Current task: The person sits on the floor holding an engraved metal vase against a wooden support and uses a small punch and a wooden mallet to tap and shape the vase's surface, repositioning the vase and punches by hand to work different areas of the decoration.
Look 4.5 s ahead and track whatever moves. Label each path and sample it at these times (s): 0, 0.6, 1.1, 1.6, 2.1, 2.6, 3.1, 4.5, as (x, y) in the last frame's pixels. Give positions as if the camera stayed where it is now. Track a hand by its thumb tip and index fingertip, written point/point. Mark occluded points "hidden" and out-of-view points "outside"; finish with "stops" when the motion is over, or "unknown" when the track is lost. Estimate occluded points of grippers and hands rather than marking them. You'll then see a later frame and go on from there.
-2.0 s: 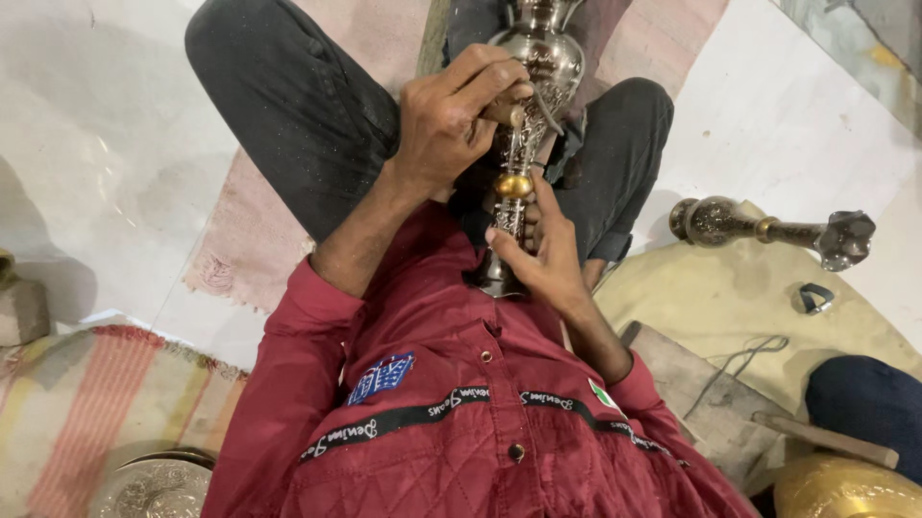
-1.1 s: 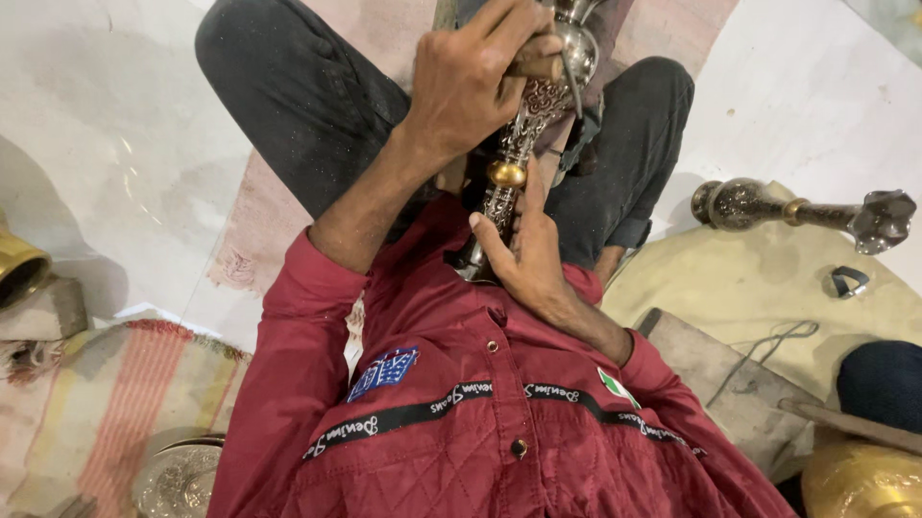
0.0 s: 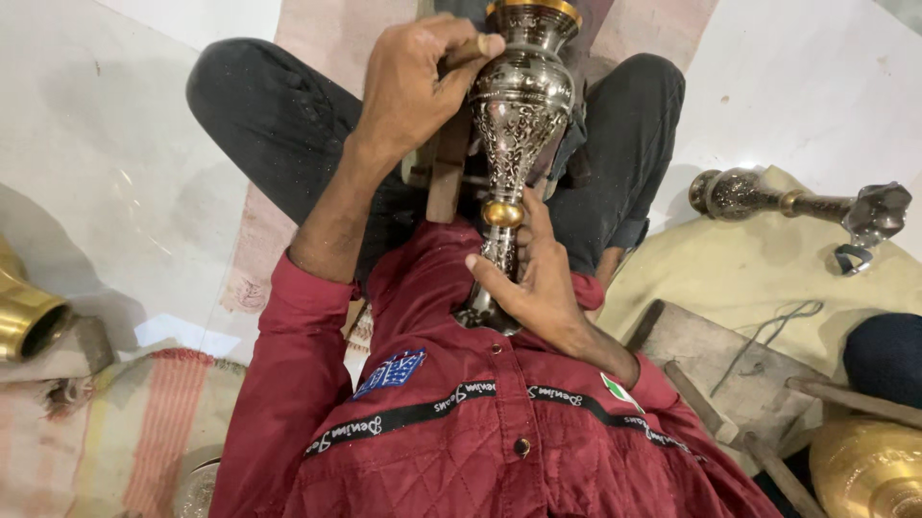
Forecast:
engraved silver vase with gold bands: (510, 165) (491, 207) (491, 207) (491, 207) (491, 207) (500, 193) (493, 217) (514, 186)
small engraving punch: (464, 53) (417, 55) (467, 3) (524, 15) (410, 148) (454, 255) (449, 279) (606, 70)
flat wooden mallet: hidden hidden hidden (598, 146) (629, 77) (578, 48) (565, 64) (606, 154)
grey cord loop: (517, 62) (497, 91) stops
left hand: (497, 49)/(459, 67) (430, 71)/(428, 53) (494, 40)/(470, 1) (527, 50)/(532, 6) (436, 168)/(437, 164) (473, 270)/(484, 282) (467, 297)/(486, 297) (575, 89)/(572, 68)
right hand: (476, 263)/(518, 186) (565, 233)/(563, 238) (553, 184)/(552, 145) (610, 190)/(608, 173) (550, 108)/(557, 93) (519, 45)/(530, 48) (516, 69)/(532, 52) (578, 208)/(584, 202)

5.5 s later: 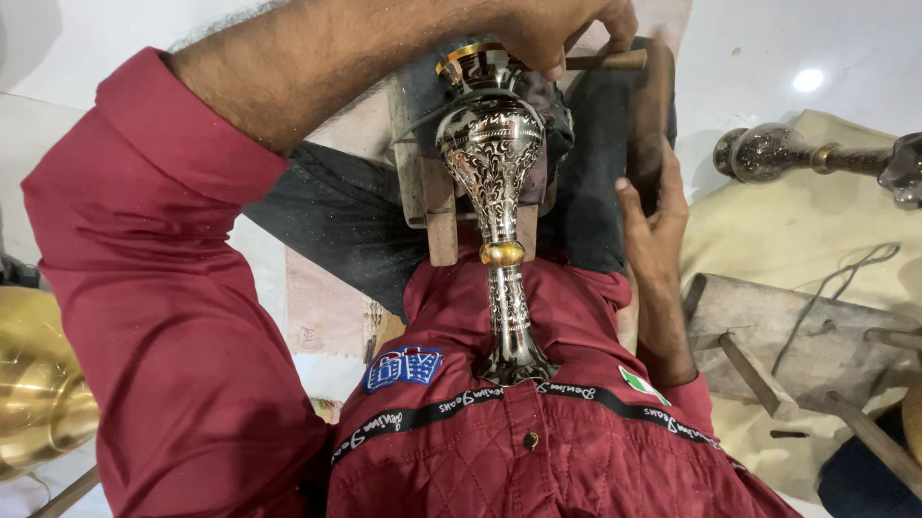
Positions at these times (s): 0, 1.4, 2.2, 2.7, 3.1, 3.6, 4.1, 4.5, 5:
small engraving punch: (598, 62) (607, 22) (610, 3) outside outside outside outside outside outside
flat wooden mallet: (650, 122) (771, 60) (763, 34) (794, 16) (714, 3) (772, 5) outside outside outside
left hand: (571, 87)/(644, 49) (575, 51)/outside (560, 19)/outside (565, 20)/outside (565, 20)/outside (577, 22)/outside (567, 22)/outside (564, 18)/outside (565, 14)/outside
right hand: (623, 185)/(657, 138) (672, 130)/(743, 77) (707, 113)/(777, 51) (719, 97)/(762, 18) (741, 98)/(776, 6) (741, 100)/(798, 12) (768, 61)/outside (810, 38)/outside (805, 24)/outside

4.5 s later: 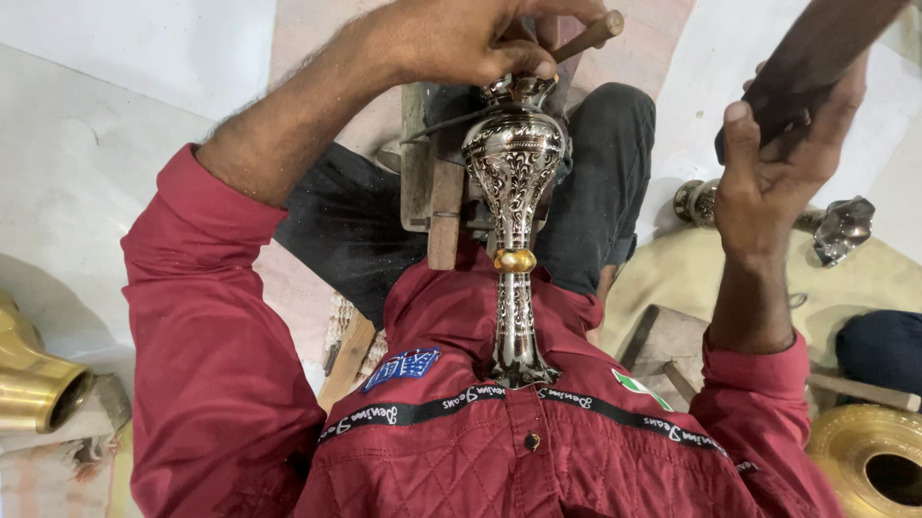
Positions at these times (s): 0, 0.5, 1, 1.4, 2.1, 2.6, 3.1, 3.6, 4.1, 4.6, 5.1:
small engraving punch: (582, 42) (585, 34) (568, 43) (564, 46) (586, 41) (600, 37) (605, 44) (611, 42) stops
flat wooden mallet: (807, 60) (706, 34) (758, 54) (743, 33) (708, 69) (695, 94) (708, 92) (704, 74) (741, 86) (717, 93) (731, 88)
left hand: (548, 69)/(607, 14) (548, 65)/(591, 14) (536, 74)/(593, 21) (533, 72)/(580, 20) (523, 21)/(519, 20) (574, 72)/(566, 44) (576, 74)/(608, 21) (579, 75)/(604, 23) (583, 78)/(626, 12) (581, 80)/(619, 14) (578, 79)/(564, 51)
right hand: (743, 118)/(844, 57) (741, 107)/(753, 39) (742, 120)/(795, 41) (738, 77)/(792, 6) (688, 122)/(719, 61) (671, 151)/(701, 110) (692, 134)/(726, 72) (714, 122)/(741, 70) (704, 119)/(745, 64) stops

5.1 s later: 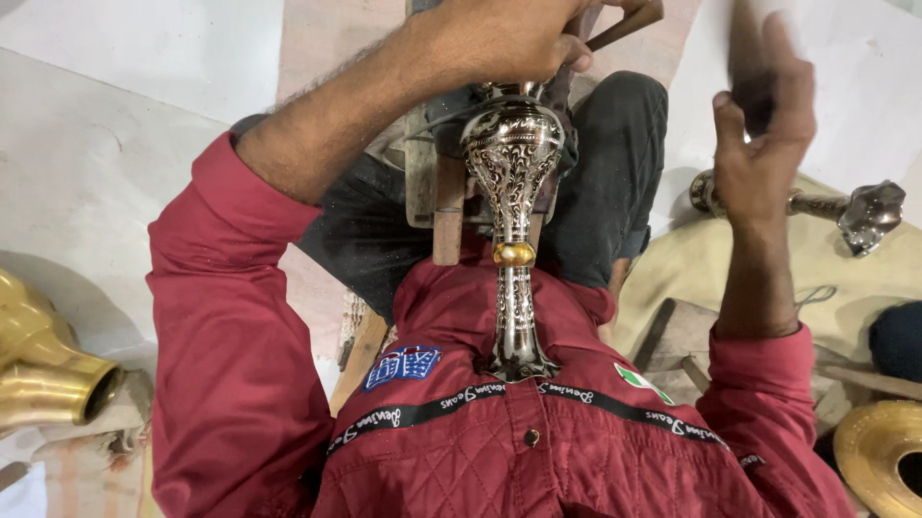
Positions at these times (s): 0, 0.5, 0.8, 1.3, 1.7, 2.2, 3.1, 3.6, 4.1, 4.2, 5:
small engraving punch: (622, 29) (615, 23) (587, 15) (583, 14) (582, 13) (586, 12) (586, 18) (583, 19) (543, 20) stops
flat wooden mallet: (749, 65) (723, 62) (724, 45) (761, 13) (714, 8) (769, 8) (762, 15) (761, 36) (711, 10) outside (764, 5)
left hand: (588, 66)/(572, 39) (583, 55)/(570, 34) (566, 50)/(540, 33) (563, 51)/(535, 39) (561, 49)/(542, 30) (566, 47)/outside (565, 56)/outside (560, 53)/outside (538, 58)/outside stops
right hand: (724, 98)/(765, 41) (714, 113)/(750, 50) (728, 93)/(748, 24) (756, 44)/(765, 15) (754, 50)/(761, 17) (734, 40)/outside (729, 53)/(757, 7) (735, 68)/outside (728, 60)/outside (742, 47)/outside (741, 14)/outside

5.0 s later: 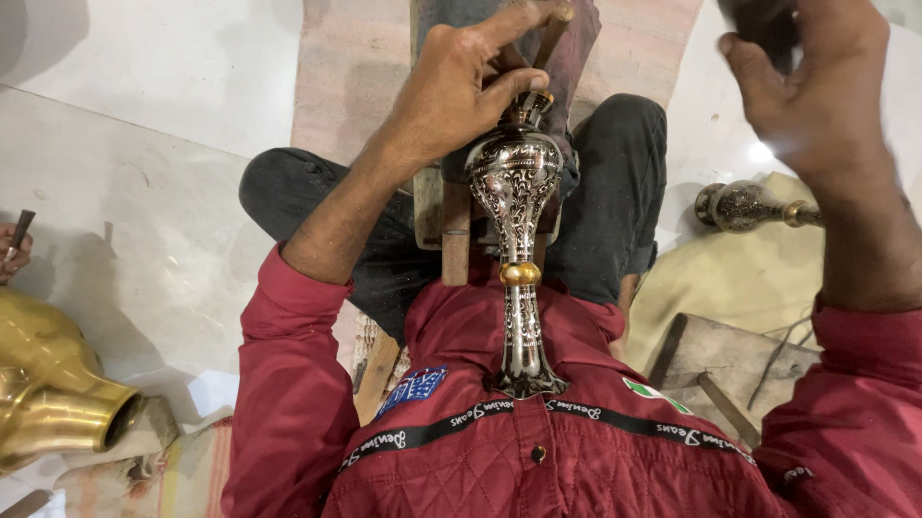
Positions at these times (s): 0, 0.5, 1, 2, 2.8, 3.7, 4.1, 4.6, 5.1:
small engraving punch: (549, 43) (550, 44) (553, 41) (530, 42) stops
flat wooden mallet: (761, 22) (669, 14) (752, 18) (691, 20) (575, 4) hidden hidden hidden hidden
left hand: (541, 79)/(551, 8) (542, 80)/(557, 7) (543, 74)/(563, 6) (529, 75)/(539, 10) (525, 74)/(523, 8) (520, 75)/(525, 10) (517, 72)/(527, 7) (518, 71)/(530, 8) (521, 72)/(529, 15)
right hand: (738, 31)/(713, 8) (756, 45)/(743, 35) (732, 41)/(741, 18) (742, 76)/(738, 5) (741, 2)/outside (739, 19)/(731, 9) (759, 9)/outside (753, 13)/(742, 3) (747, 32)/(740, 16)

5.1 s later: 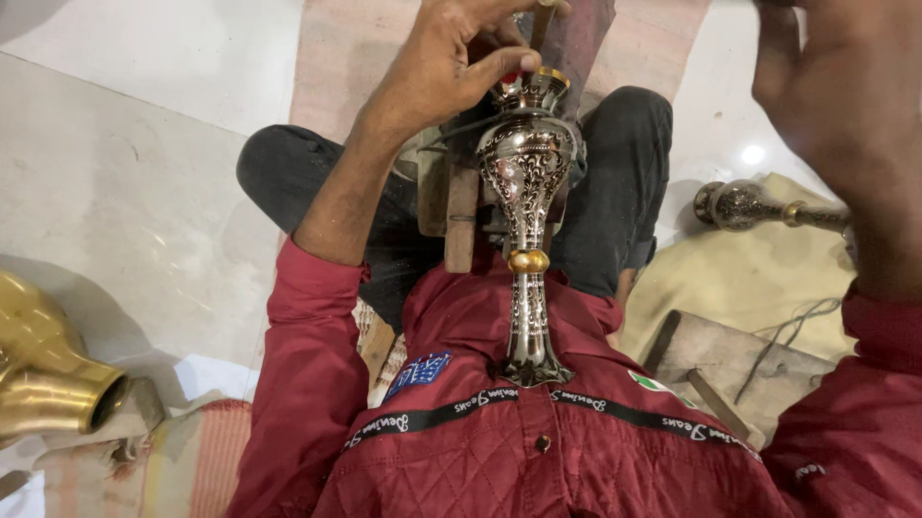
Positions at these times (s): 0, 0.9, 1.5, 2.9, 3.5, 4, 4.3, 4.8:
small engraving punch: (540, 26) (505, 35) (502, 29) (502, 36) (501, 38) (497, 36) (405, 36) (507, 360)
flat wooden mallet: hidden hidden hidden hidden hidden hidden (646, 70) (552, 203)
left hand: (534, 60)/(547, 1) (510, 58)/outside (510, 61)/(506, 1) (509, 64)/(515, 12) (507, 66)/(515, 8) (499, 64)/(504, 14) (433, 57)/(419, 23) (537, 341)/(535, 321)
right hand: (763, 35)/(758, 18) (736, 1)/(751, 10) outside/(756, 14) (726, 38)/(759, 45) (726, 25)/(750, 31) unknown

